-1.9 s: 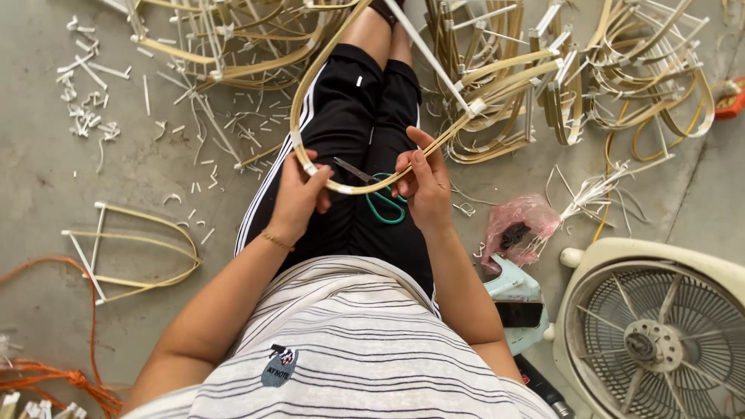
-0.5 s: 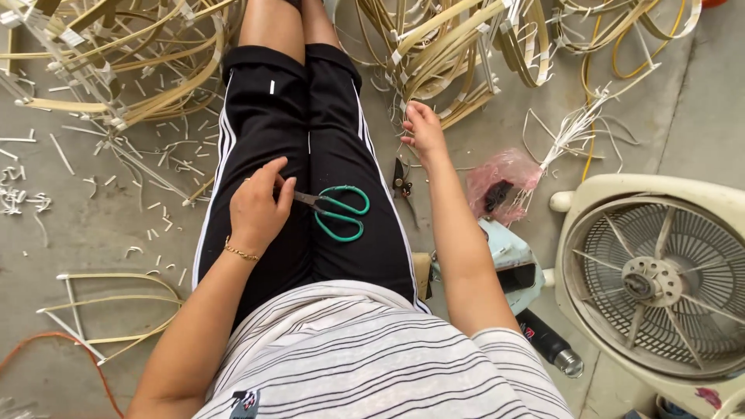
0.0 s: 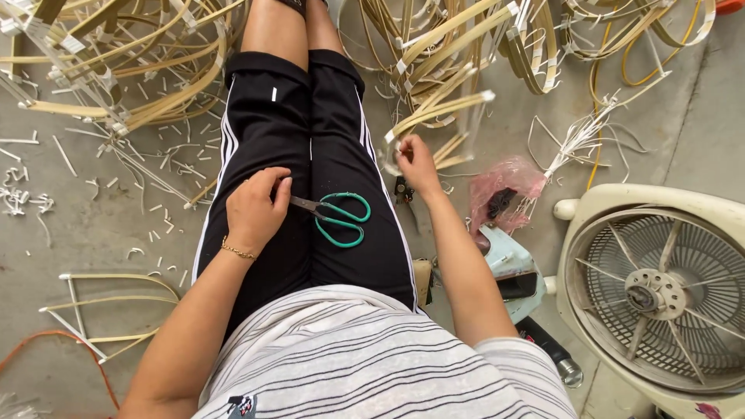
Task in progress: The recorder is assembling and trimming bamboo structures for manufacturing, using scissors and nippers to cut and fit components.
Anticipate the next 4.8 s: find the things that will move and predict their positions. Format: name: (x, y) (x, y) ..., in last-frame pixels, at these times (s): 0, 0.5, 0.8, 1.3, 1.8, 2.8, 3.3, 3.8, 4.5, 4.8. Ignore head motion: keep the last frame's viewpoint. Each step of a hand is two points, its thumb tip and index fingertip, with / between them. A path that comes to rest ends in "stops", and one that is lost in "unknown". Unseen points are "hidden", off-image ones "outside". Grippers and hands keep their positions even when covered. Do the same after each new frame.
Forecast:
U-shaped bamboo frame with white crossbar: (440, 126) (404, 164) (332, 166) (326, 195) (339, 156) (388, 175) (389, 198) (287, 197) (391, 222) (400, 236)
left hand: (288, 178)/(286, 171) (277, 166)/(277, 160) (300, 177)/(292, 150) (258, 204)/(248, 166) (264, 200)/(262, 175) (302, 212)/(302, 184) (308, 213)/(303, 184) (305, 212)/(308, 185) (310, 214)/(312, 185) (313, 212)/(312, 191)
right hand: (398, 155)/(402, 148) (436, 168)/(434, 151) (325, 276)/(307, 269) (410, 202)/(376, 202) (400, 226)/(377, 228) (304, 200)/(307, 192) (300, 198)/(307, 199) (307, 178)/(310, 171) (309, 205)/(309, 202) (301, 198)/(309, 205)

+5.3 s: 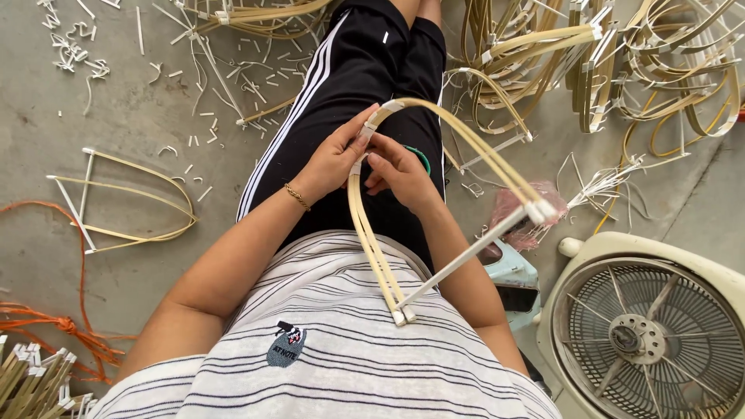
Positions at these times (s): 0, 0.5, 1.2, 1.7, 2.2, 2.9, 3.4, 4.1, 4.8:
U-shaped bamboo frame with white crossbar: (436, 204) (441, 218) (436, 227) (372, 152) (380, 162) (360, 50) (471, 172) (414, 101) (382, 74)
green-handled scissors: (405, 157) (405, 157) (405, 157) (405, 157) (405, 157) (405, 157) (405, 157) (405, 157) (419, 152)
small black and red tool: (520, 225) (520, 225) (520, 225) (520, 225) (528, 234) (498, 222) (453, 129) (434, 157) hidden
pink plastic bag: (524, 216) (524, 216) (524, 216) (524, 216) (524, 216) (496, 206) (512, 221) stops
left hand: (367, 140)/(376, 110) (375, 171)/(384, 159) (368, 177)/(374, 159) (330, 139)/(324, 110) (354, 111)/(359, 85) (370, 122)/(374, 98) (393, 179)/(406, 153) (387, 166)/(394, 146) (375, 147)/(387, 125)
right hand: (372, 156)/(364, 136) (378, 155)/(380, 158) (380, 144)/(368, 154) (494, 219)/(499, 217) (516, 233)/(524, 242) (484, 222)/(491, 222) (437, 134)/(455, 118) (413, 164)/(429, 149) (427, 174)/(436, 157)

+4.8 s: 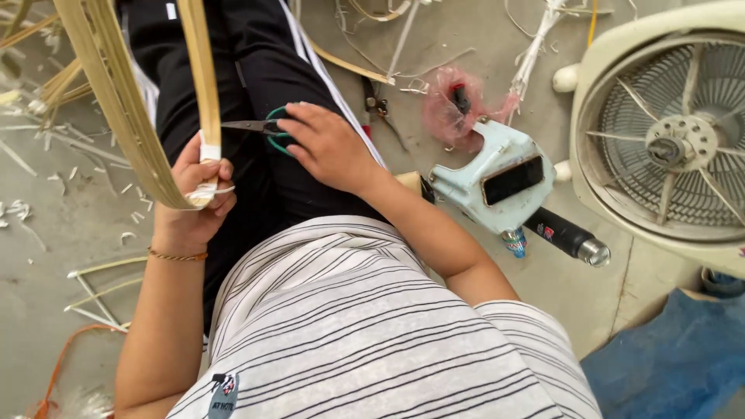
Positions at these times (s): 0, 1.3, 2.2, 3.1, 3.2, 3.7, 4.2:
U-shaped bamboo frame with white crossbar: (151, 87) (266, 139) (79, 276) (226, 214) (234, 197) (258, 183) (129, 116)
green-handled scissors: (270, 128) (284, 177) (297, 198) (297, 208) (285, 194) (289, 178) (250, 179)
left hand: (214, 163)/(217, 127) (234, 177)/(248, 151) (195, 157)/(207, 150) (199, 150)/(212, 143) (196, 150)/(213, 145) (213, 155)/(230, 152) (155, 175)/(131, 155)
right hand: (295, 145)/(289, 122) (281, 191)/(268, 155) (293, 221)/(285, 182) (291, 229)/(286, 195) (288, 221)/(273, 183) (286, 192)/(283, 166) (272, 184)/(252, 107)

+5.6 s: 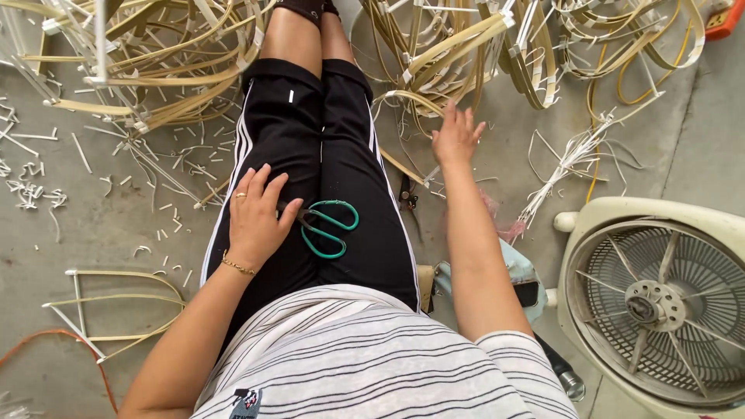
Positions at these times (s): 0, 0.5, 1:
U-shaped bamboo frame with white crossbar: (417, 134) (384, 167) (358, 147)
left hand: (299, 203)/(283, 175) (344, 185)/(336, 135) (283, 176)/(294, 172)
right hand: (435, 132)/(452, 100) (438, 179)/(430, 154) (431, 190)/(408, 161)

